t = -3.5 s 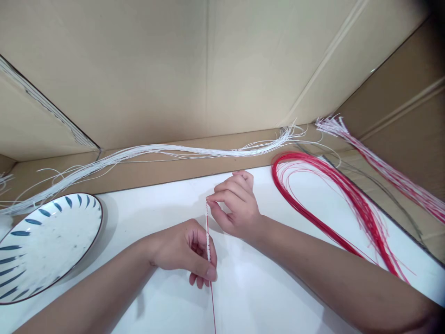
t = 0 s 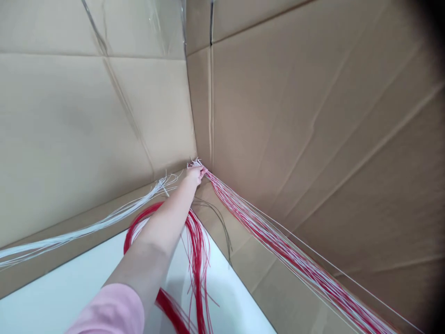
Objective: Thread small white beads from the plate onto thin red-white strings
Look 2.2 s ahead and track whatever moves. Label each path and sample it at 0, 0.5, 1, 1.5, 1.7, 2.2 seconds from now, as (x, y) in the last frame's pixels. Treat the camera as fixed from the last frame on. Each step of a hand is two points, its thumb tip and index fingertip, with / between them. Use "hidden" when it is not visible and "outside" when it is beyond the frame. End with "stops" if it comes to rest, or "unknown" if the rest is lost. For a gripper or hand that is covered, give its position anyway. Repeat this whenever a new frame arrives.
beaded red-white string: (207, 173) (199, 170) hidden hidden hidden hidden
thin red-white string pair: hidden hidden hidden hidden (186, 231) (157, 217)
left hand: (200, 159)/(201, 161) (189, 161)/(188, 162) (132, 231)/(134, 225) (155, 255)/(159, 235) stops

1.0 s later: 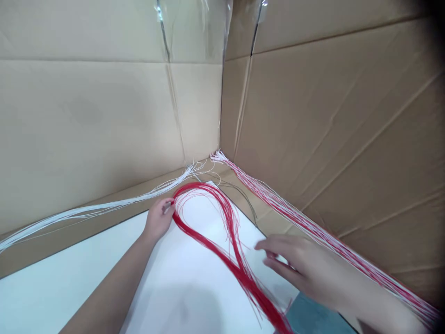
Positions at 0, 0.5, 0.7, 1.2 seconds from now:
thin red-white string pair: hidden hidden (217, 203) (214, 179)
left hand: (176, 200)/(175, 196) (193, 219)/(194, 206) stops
right hand: (270, 259)/(257, 255) (214, 212)/(220, 209) (212, 210)/(218, 212) (211, 179)/(217, 178)

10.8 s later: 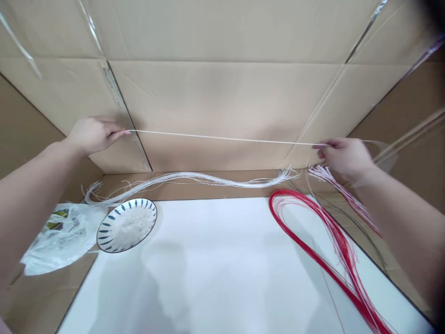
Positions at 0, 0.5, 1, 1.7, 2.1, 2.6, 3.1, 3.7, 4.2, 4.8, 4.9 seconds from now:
thin red-white string pair: (322, 264) hidden hidden outside (221, 319) outside outside outside outside (237, 328) (238, 327)

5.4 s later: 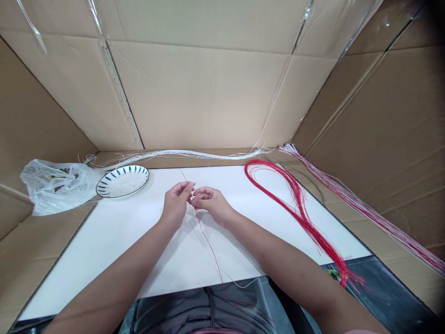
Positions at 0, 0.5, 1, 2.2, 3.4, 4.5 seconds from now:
thin red-white string pair: (205, 237) (207, 237) (205, 239) (210, 245) (211, 242) (210, 246)
left hand: (192, 182)/(193, 184) (197, 185)/(197, 188) (199, 188)/(197, 191) (208, 200)/(208, 202) (195, 186)/(196, 184) (206, 193)/(207, 196)
right hand: (191, 202)/(195, 196) (194, 204)/(196, 198) (200, 188)/(202, 189) (206, 182)/(209, 184) (203, 185)/(204, 187) (205, 182)/(204, 190)

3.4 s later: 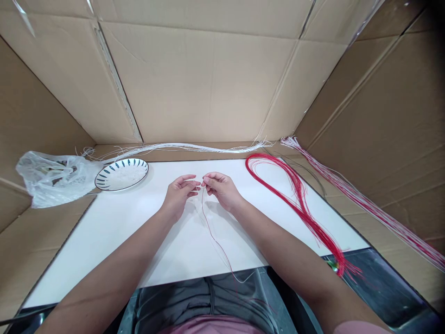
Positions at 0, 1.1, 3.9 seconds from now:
thin red-white string pair: (211, 234) (210, 237) (292, 247)
left hand: (195, 179)/(196, 177) (206, 187)/(207, 190) unknown
right hand: (203, 178)/(204, 180) (205, 175)/(204, 183) (289, 243)/(285, 249)

